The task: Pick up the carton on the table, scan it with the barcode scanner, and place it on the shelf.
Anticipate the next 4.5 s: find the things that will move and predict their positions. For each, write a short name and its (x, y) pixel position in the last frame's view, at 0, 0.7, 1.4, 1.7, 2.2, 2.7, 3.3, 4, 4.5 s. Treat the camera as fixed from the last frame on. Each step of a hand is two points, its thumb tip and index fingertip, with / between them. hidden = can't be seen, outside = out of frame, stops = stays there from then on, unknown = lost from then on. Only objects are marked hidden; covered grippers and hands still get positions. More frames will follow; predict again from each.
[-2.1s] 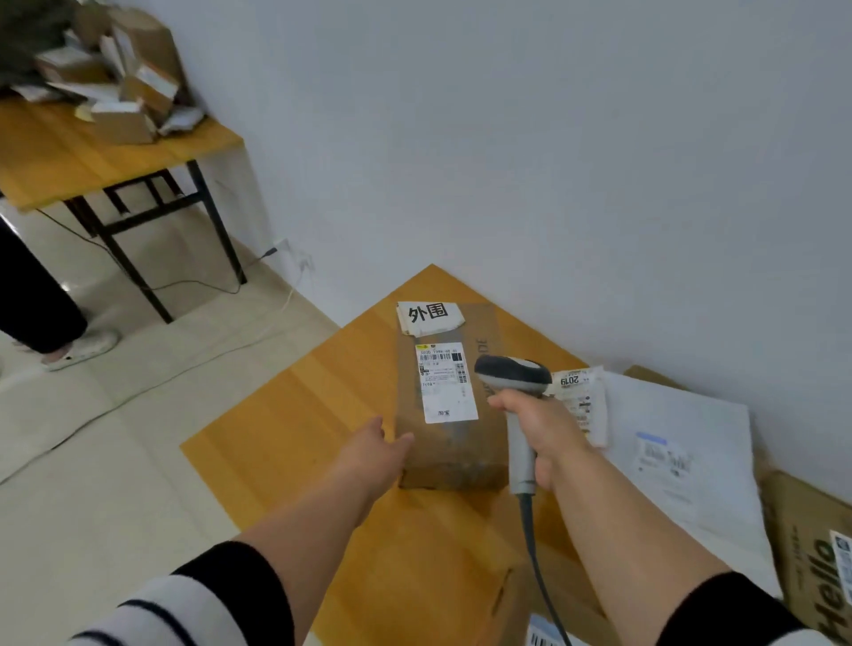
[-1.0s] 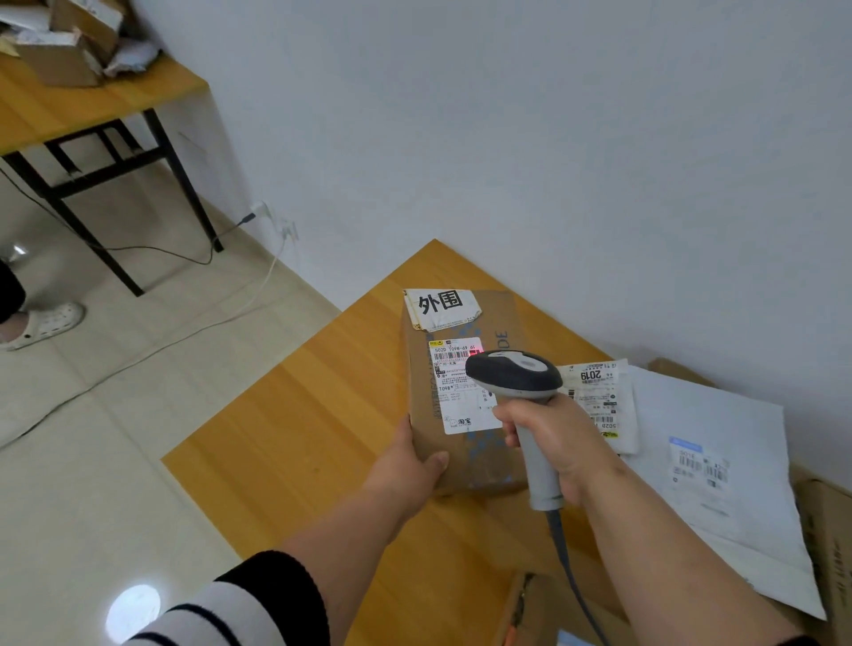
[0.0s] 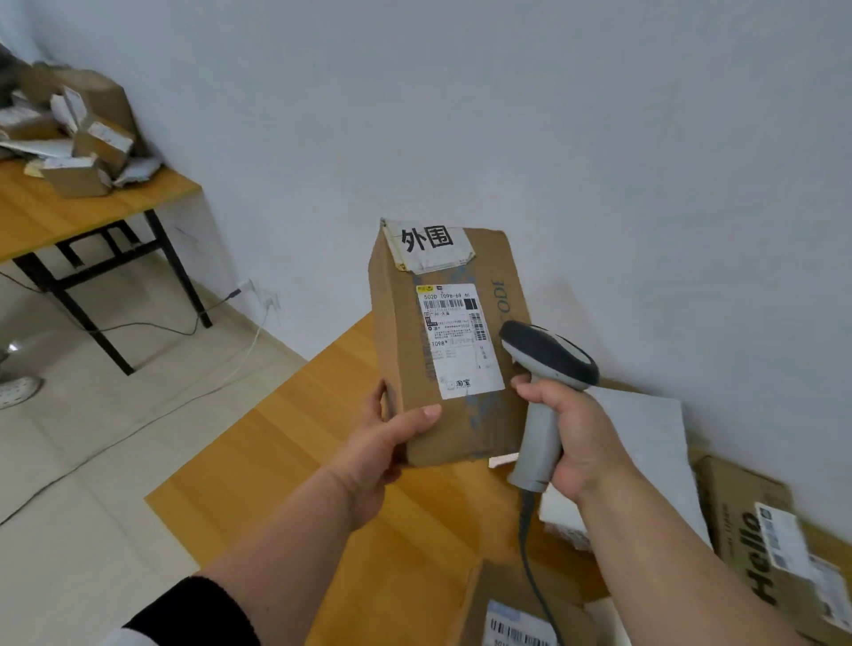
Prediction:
handheld barcode scanner: (546, 384) outside hidden hidden hidden hidden hidden hidden hidden
large carton with 外围 sticker: (450, 346) (747, 587) outside hidden hidden hidden hidden hidden hidden
left hand: (444, 418)/(404, 376) outside/(580, 467) unknown
right hand: (510, 389)/(509, 382) outside unknown

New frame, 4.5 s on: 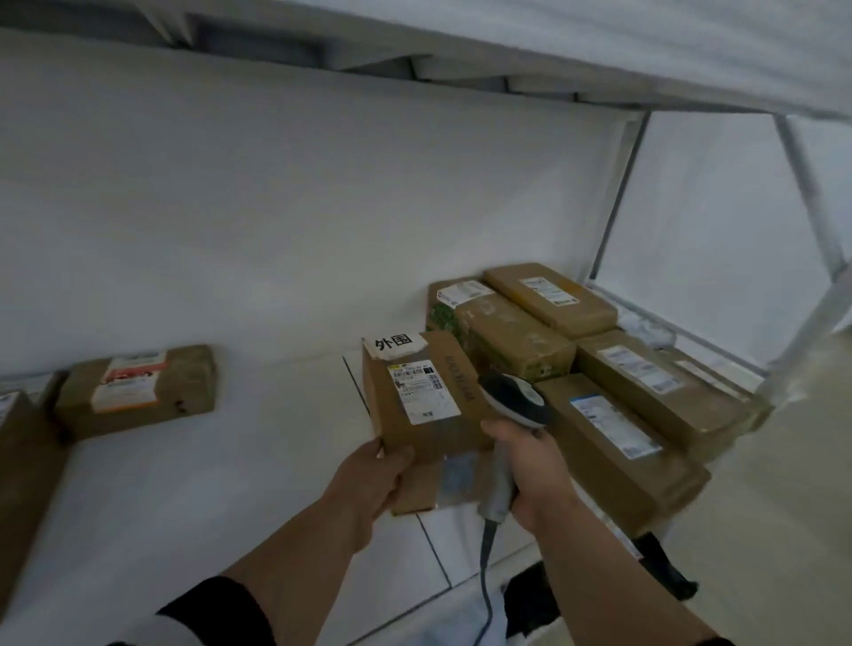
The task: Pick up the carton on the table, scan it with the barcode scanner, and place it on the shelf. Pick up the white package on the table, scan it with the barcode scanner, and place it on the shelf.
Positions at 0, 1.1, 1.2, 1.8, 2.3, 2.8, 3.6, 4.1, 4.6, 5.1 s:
handheld barcode scanner: (510, 420) (460, 370) (439, 388) outside hidden hidden hidden hidden hidden hidden
large carton with 外围 sticker: (426, 418) (421, 349) (421, 349) (421, 349) hidden hidden hidden hidden hidden hidden
left hand: (409, 448)/(399, 442) (412, 416)/(373, 395) (383, 435)/(349, 414) outside unknown
right hand: (472, 424)/(480, 416) (436, 379)/(440, 377) (415, 399)/(417, 398) outside unknown

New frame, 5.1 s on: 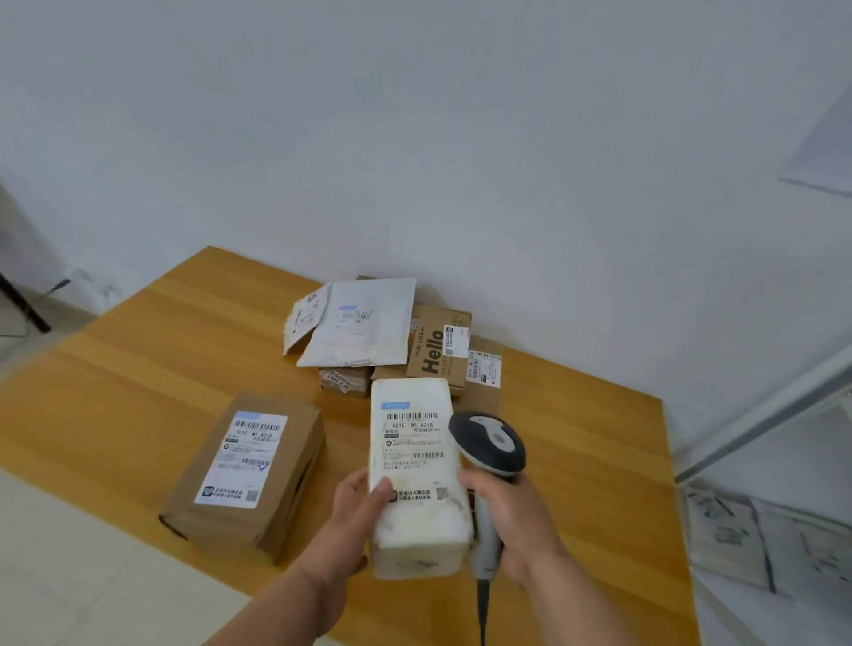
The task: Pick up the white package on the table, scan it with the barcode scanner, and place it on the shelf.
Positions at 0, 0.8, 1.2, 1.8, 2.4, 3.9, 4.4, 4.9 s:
handheld barcode scanner: (487, 466) (504, 444) (520, 427) (496, 428) (522, 436) outside hidden hidden
white box-shaped package: (415, 476) (425, 455) (415, 410) (398, 400) (409, 408) outside outside hidden
left hand: (395, 469)/(379, 468) (423, 489)/(413, 434) (426, 483)/(380, 386) (413, 462)/(342, 377) (431, 475)/(347, 394) outside unknown
right hand: (453, 479)/(449, 469) (469, 463)/(466, 441) (478, 431)/(494, 461) (463, 450)/(463, 458) (489, 457)/(483, 462) outside unknown

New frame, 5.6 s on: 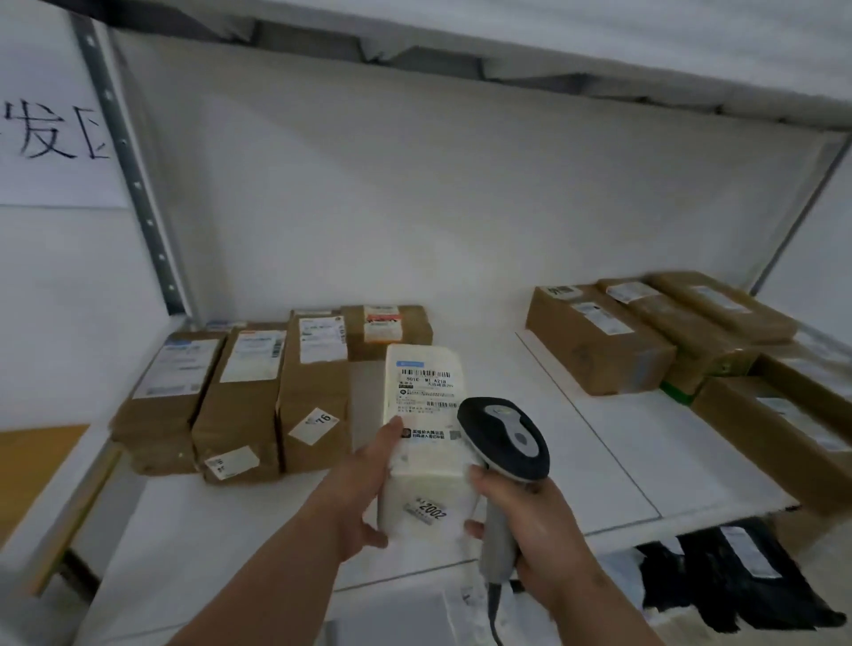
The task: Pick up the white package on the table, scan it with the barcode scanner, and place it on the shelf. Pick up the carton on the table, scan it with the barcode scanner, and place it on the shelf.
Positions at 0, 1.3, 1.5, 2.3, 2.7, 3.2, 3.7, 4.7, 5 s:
handheld barcode scanner: (503, 459) (418, 422) (236, 588) outside outside outside outside outside outside
white box-shaped package: (426, 437) (381, 385) stops
left hand: (404, 415)/(411, 444) (306, 498)/(286, 449) outside/(133, 592) outside outside outside outside outside outside
right hand: (466, 476)/(471, 457) (388, 445)/(389, 441) outside/(195, 644) outside outside outside outside outside outside

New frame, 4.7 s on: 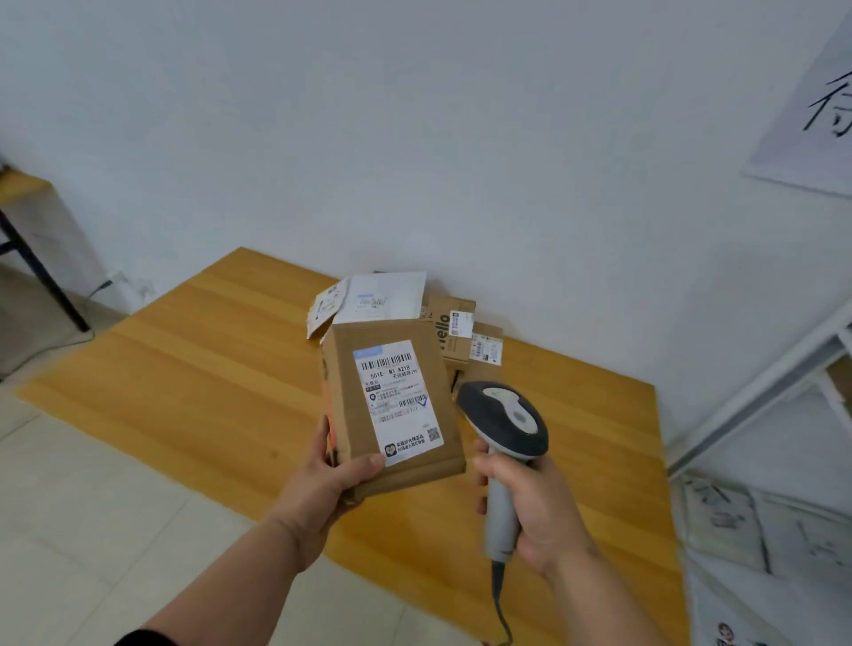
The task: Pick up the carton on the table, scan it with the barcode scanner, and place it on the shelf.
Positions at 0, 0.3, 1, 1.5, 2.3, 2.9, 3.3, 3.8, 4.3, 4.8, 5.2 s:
handheld barcode scanner: (502, 442) (537, 468) (578, 508) (589, 515) outside outside hidden hidden outside outside outside
brown carton with blue-marked label: (393, 406) (418, 393) (435, 401) (444, 413) (499, 525) outside outside outside outside outside outside
left hand: (389, 473)/(360, 406) (444, 482)/(373, 387) (470, 499)/(393, 400) (480, 512)/(400, 409) outside/(457, 532) outside unknown
right hand: (465, 461)/(471, 450) (495, 486)/(500, 483) (533, 528)/(540, 531) (554, 543)/(548, 534) outside outside unknown

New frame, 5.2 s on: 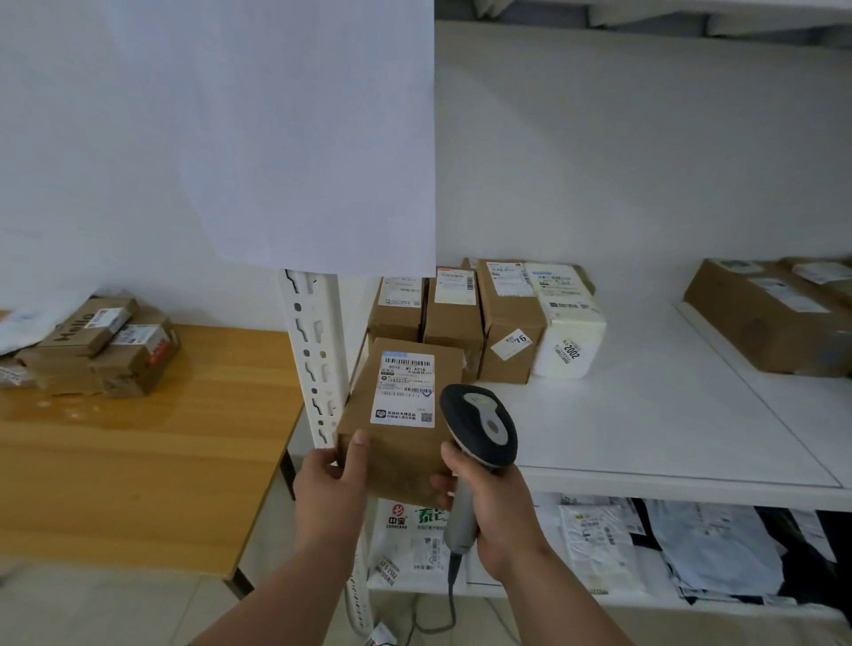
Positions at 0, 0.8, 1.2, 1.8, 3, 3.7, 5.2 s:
handheld barcode scanner: (475, 445) (536, 424) (514, 405) (530, 416) (42, 456) (55, 342) (94, 322)
brown carton with blue-marked label: (403, 416) (439, 410) (426, 389) (429, 384) (224, 434) hidden hidden
left hand: (363, 422)/(352, 444) (455, 472)/(459, 442) (435, 448)/(438, 383) (433, 444)/(420, 382) outside outside (23, 353)/(35, 345)
right hand: (439, 447)/(445, 437) (502, 409)/(519, 408) (480, 394)/(491, 390) (498, 413)/(504, 419) (7, 466)/(13, 489) (26, 346)/(38, 362) (61, 321)/(89, 326)

